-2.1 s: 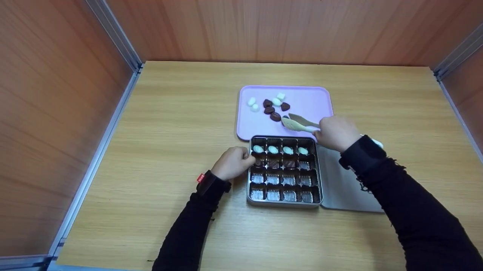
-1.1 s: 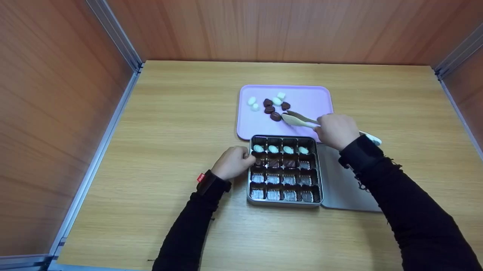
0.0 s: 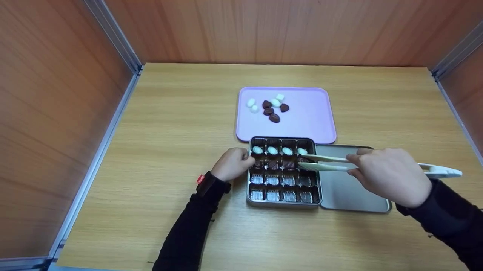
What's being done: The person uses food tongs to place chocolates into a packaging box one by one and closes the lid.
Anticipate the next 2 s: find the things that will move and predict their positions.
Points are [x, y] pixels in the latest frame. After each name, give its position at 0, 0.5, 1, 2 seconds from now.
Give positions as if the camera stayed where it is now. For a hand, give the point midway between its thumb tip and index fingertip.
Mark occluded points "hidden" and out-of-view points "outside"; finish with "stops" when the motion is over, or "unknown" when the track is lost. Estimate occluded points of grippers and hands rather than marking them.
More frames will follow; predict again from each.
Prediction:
pale green food tongs: [376, 166] [371, 162] [364, 156] [346, 123]
right hand: [347, 168] [346, 168] [343, 164] [327, 128]

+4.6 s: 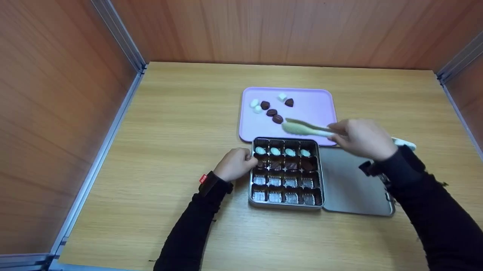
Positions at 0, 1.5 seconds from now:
pale green food tongs: [346, 135] [318, 173]
white oval chocolate: [288, 125] [260, 176]
right hand: [324, 134] [296, 175]

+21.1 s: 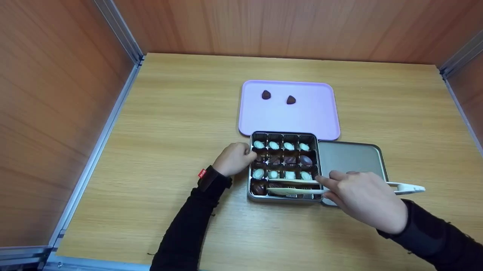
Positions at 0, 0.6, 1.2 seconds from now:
pale green food tongs: [343, 187] [341, 187] [341, 155]
right hand: [317, 187] [312, 187] [317, 157]

